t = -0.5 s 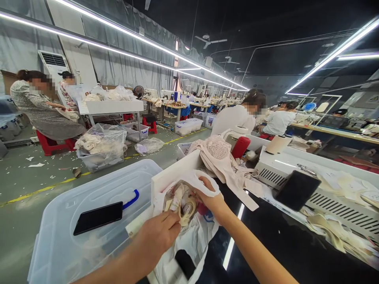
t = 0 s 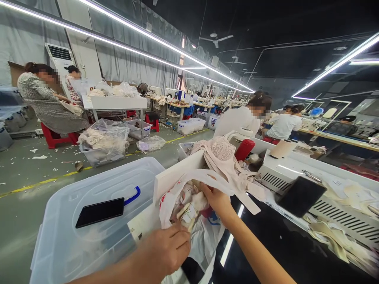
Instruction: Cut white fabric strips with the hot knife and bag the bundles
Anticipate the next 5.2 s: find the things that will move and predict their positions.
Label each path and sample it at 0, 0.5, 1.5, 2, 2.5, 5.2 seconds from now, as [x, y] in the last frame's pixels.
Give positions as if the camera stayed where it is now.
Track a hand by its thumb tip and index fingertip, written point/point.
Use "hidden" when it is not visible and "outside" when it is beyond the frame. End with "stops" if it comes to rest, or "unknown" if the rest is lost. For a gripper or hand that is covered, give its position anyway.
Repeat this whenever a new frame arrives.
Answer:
tied bundle of cream fabric strips: [189, 216] [191, 223] [193, 232] [180, 225] hidden hidden
left hand: [187, 243]/[190, 245] [190, 251]/[190, 256] [187, 257]/[184, 268] [174, 215]/[184, 222] [162, 196]/[171, 201] unknown
right hand: [201, 181]/[200, 177] [198, 188]/[195, 189] [200, 205]/[200, 204] unknown

